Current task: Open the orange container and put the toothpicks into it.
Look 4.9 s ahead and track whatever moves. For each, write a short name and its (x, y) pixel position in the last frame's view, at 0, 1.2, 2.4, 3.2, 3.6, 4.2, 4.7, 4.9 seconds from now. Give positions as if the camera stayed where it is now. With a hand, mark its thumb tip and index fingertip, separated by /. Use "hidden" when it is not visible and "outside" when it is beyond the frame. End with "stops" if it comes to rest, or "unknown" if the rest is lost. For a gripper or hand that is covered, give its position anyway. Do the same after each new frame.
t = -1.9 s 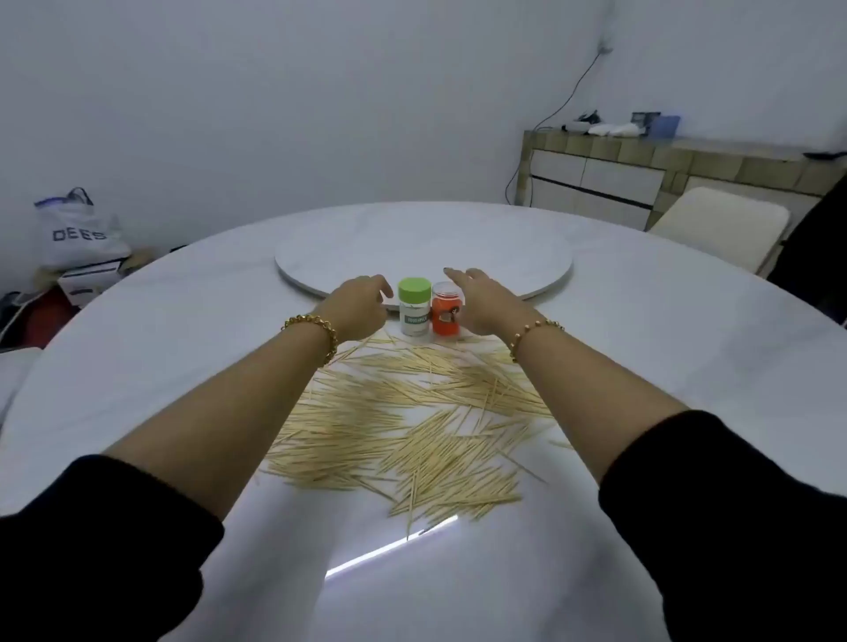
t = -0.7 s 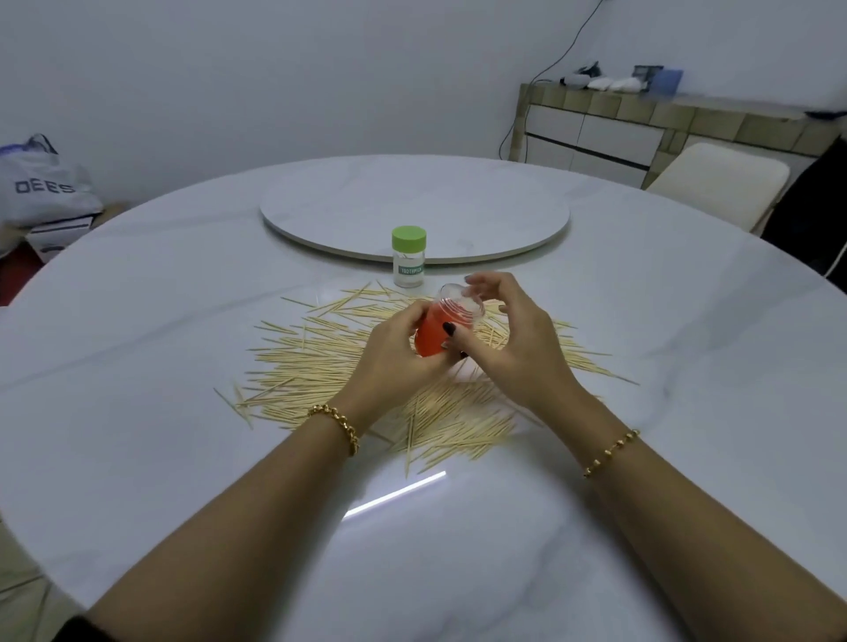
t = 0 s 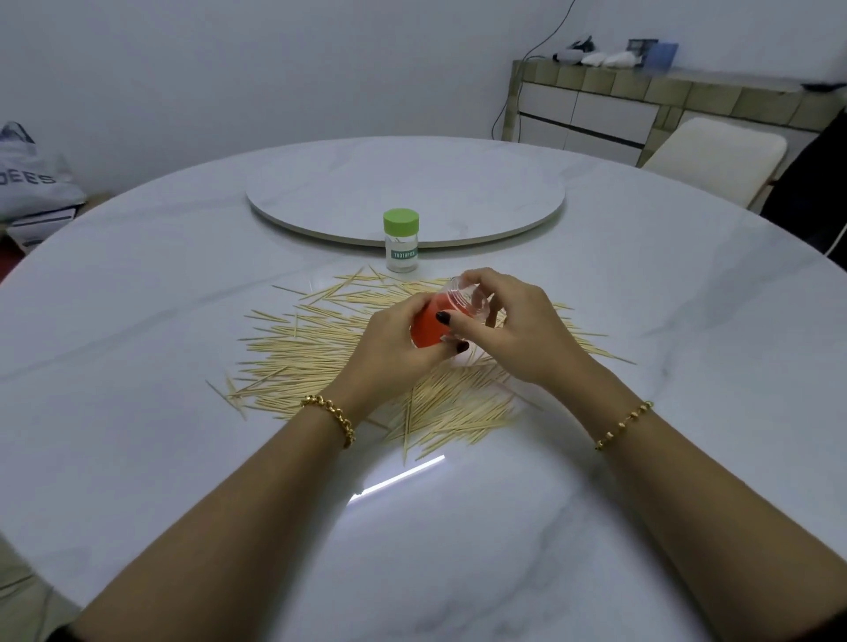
orange toothpick container: (437, 322) (403, 306) (398, 300) (408, 309) (408, 306) (404, 299) (425, 318) (421, 314)
clear plastic lid: (466, 297) (472, 297) (443, 259) stops
small bunch of toothpicks: hidden hidden hidden hidden (461, 322) (469, 292) (476, 250) (447, 285)
left hand: (470, 340)/(456, 304) (429, 324)/(411, 291) (423, 314)/(405, 281) (435, 329)/(414, 288) (433, 325)/(414, 288) (428, 316)/(408, 278) (451, 340)/(432, 298) (449, 333)/(427, 294)
right hand: (443, 311)/(455, 284) (468, 314)/(464, 265) (459, 269)/(452, 234) (475, 340)/(469, 324) (471, 315)/(466, 319) (478, 288)/(472, 292) (477, 247)/(467, 248) (453, 272)/(444, 266)

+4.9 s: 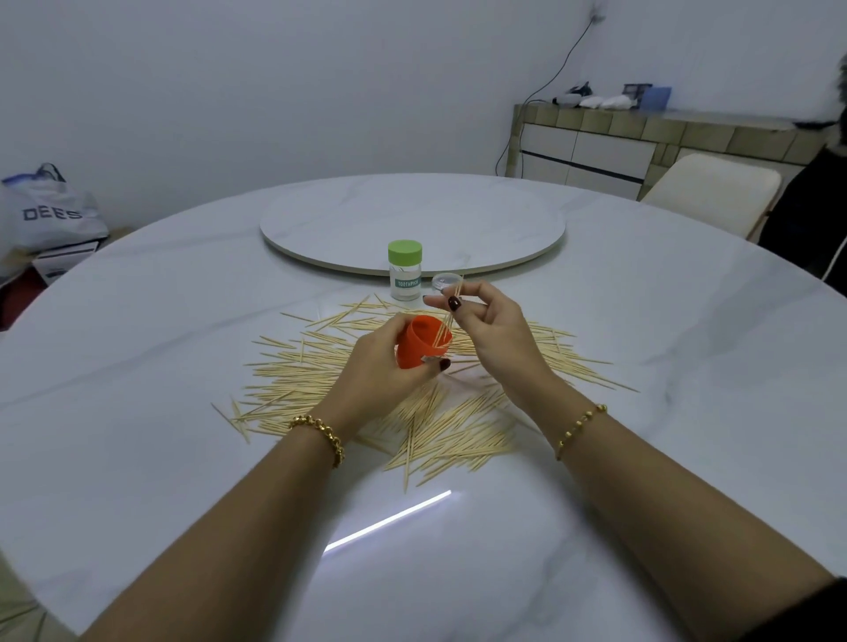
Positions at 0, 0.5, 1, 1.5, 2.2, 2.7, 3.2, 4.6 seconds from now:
orange toothpick container: (423, 340) (413, 335) (410, 335) (420, 338) (418, 337) (405, 334) (406, 334) (418, 336)
small bunch of toothpicks: (449, 312) (424, 331) (423, 330) (434, 332) hidden hidden hidden hidden
small bunch of toothpicks: hidden hidden (464, 346) (480, 303) (435, 331) hidden hidden hidden
small bunch of toothpicks: hidden hidden hidden hidden hidden hidden (446, 353) (434, 328)
left hand: (450, 359)/(430, 321) (436, 351)/(416, 313) (433, 350)/(413, 309) (446, 355)/(424, 313) (445, 354)/(425, 316) (429, 352)/(406, 310) (428, 353)/(406, 312) (444, 353)/(424, 317)
right hand: (455, 299)/(446, 294) (471, 355)/(469, 338) (472, 340)/(471, 339) (486, 295)/(477, 300) (460, 301)/(454, 293) (454, 351)/(455, 340) (461, 344)/(459, 345) (452, 314)/(429, 301)

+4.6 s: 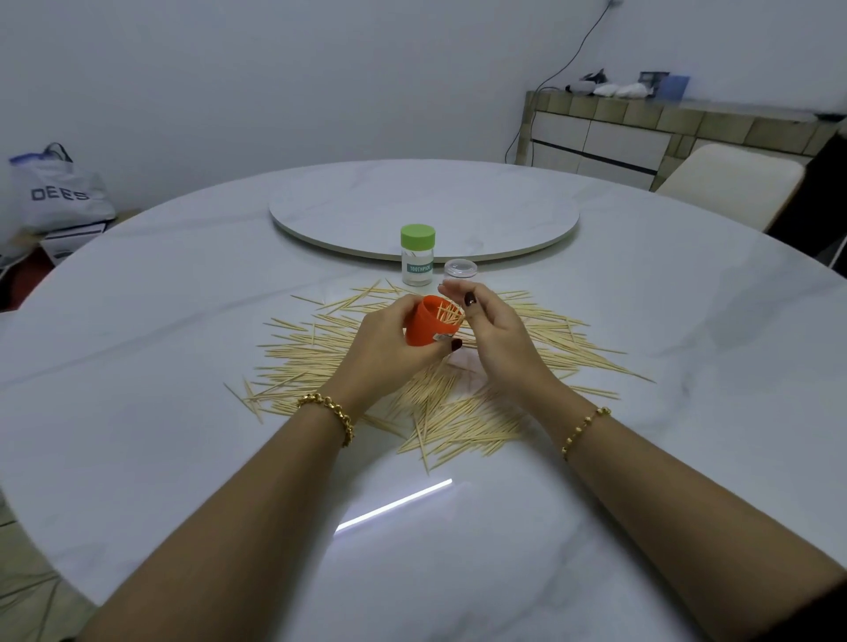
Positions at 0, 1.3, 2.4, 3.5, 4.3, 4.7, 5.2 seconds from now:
orange toothpick container: (433, 320) (405, 310) (457, 331) (430, 319) (421, 316) (418, 314) (415, 310)
small bunch of toothpicks: hidden hidden (565, 333) (499, 315) (445, 307) hidden hidden
left hand: (459, 338)/(439, 301) (435, 318)/(412, 290) (484, 352)/(465, 305) (457, 337)/(434, 294) (448, 334)/(426, 292) (447, 331)/(427, 289) (449, 327)/(422, 283)
right hand: (468, 299)/(444, 286) (441, 317)/(421, 292) (577, 338)/(576, 322) (518, 312)/(511, 321) (479, 322)/(447, 285) (445, 314)/(428, 282) (465, 306)/(447, 276)

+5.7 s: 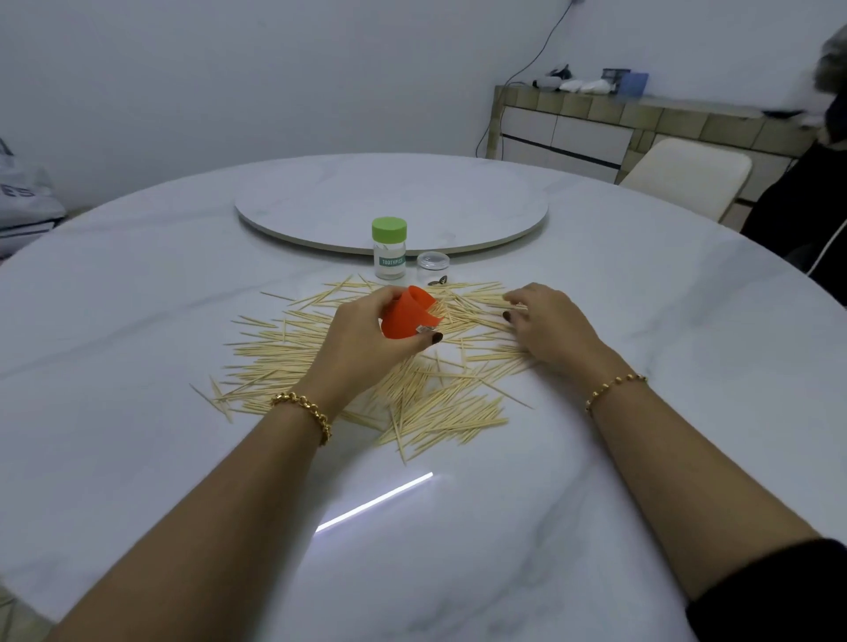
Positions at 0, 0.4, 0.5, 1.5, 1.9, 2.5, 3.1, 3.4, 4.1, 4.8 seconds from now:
orange toothpick container: (409, 312) (407, 314) (407, 313) (399, 312) (387, 309) (400, 313) (403, 313) (407, 312) (390, 300) (396, 306)
small bunch of toothpicks: hidden hidden hidden (458, 290) (424, 301) (425, 300) hidden hidden hidden hidden
left hand: (441, 331)/(416, 288) (440, 332)/(413, 286) (439, 330)/(413, 285) (431, 329)/(403, 284) (416, 323)/(389, 282) (430, 331)/(406, 289) (431, 329)/(406, 287) (432, 328)/(410, 287) (419, 309)/(396, 281) (425, 316)/(405, 284)
right hand: (511, 310)/(506, 297) (494, 312)/(488, 310) (498, 310)/(495, 302) (488, 291)/(478, 294) (458, 298)/(445, 293) (451, 308)/(428, 279) (484, 263)/(476, 260) (456, 284)/(446, 279) (430, 298)/(413, 269) (430, 302)/(408, 272)

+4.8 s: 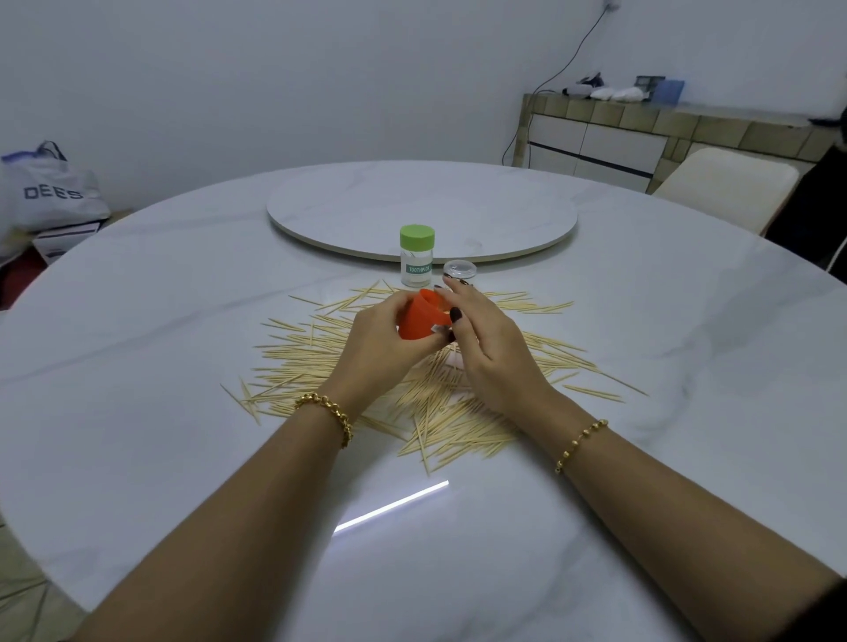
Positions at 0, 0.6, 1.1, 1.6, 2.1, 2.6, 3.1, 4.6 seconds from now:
orange toothpick container: (423, 315) (443, 323) (457, 333) (449, 327) (436, 320) (423, 316) (410, 313) (402, 308)
small bunch of toothpicks: hidden hidden (589, 391) (527, 342) (507, 328) (474, 310) (445, 297) hidden
left hand: (453, 326)/(433, 293) (470, 334)/(448, 296) (483, 349)/(466, 305) (474, 342)/(453, 299) (464, 336)/(442, 297) (448, 328)/(429, 291) (440, 324)/(414, 287) (438, 316)/(420, 287)
right hand: (459, 312)/(437, 281) (531, 328)/(519, 324) (601, 400)/(609, 374) (558, 345)/(541, 344) (529, 323)/(531, 330) (504, 310)/(493, 315) (487, 295)/(466, 282) (427, 305)/(408, 269)

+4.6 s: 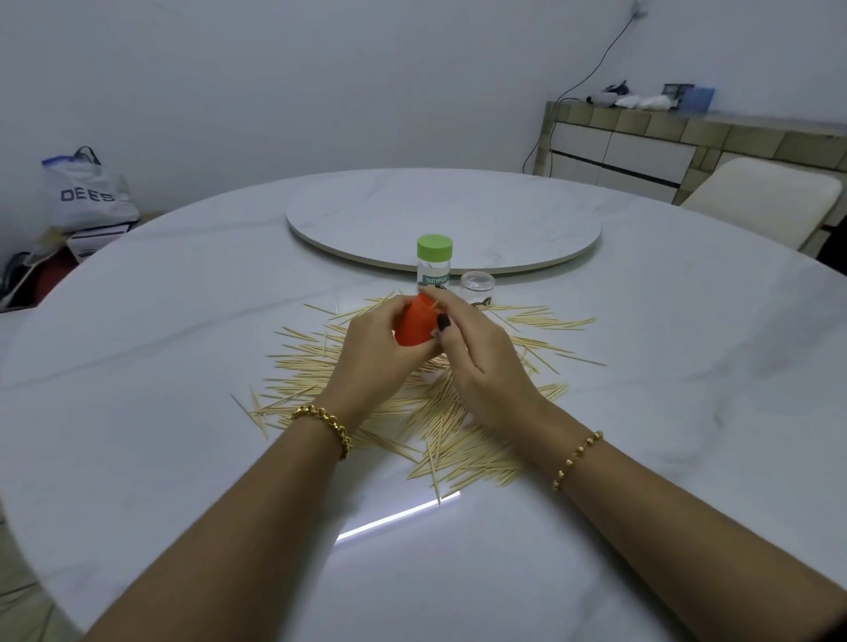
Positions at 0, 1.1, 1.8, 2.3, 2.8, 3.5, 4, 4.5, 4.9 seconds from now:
orange toothpick container: (417, 322) (429, 318) (429, 320) (432, 328) (436, 329) (438, 329) (433, 328) (424, 330) (423, 329)
small bunch of toothpicks: hidden hidden hidden hidden hidden (506, 332) (503, 324) (487, 304) (459, 315)
left hand: (454, 332)/(435, 301) (458, 332)/(434, 298) (458, 335)/(432, 295) (460, 341)/(437, 298) (468, 346)/(443, 301) (469, 347)/(445, 303) (462, 344)/(440, 298) (454, 347)/(431, 304) (454, 344)/(431, 301)
right hand: (443, 320)/(424, 282) (531, 327)/(522, 305) (516, 312)/(514, 295) (512, 303)/(517, 328) (531, 329)/(540, 346) (528, 329)/(525, 327) (528, 322)/(523, 328) (513, 304)/(508, 297) (498, 318)/(481, 308)

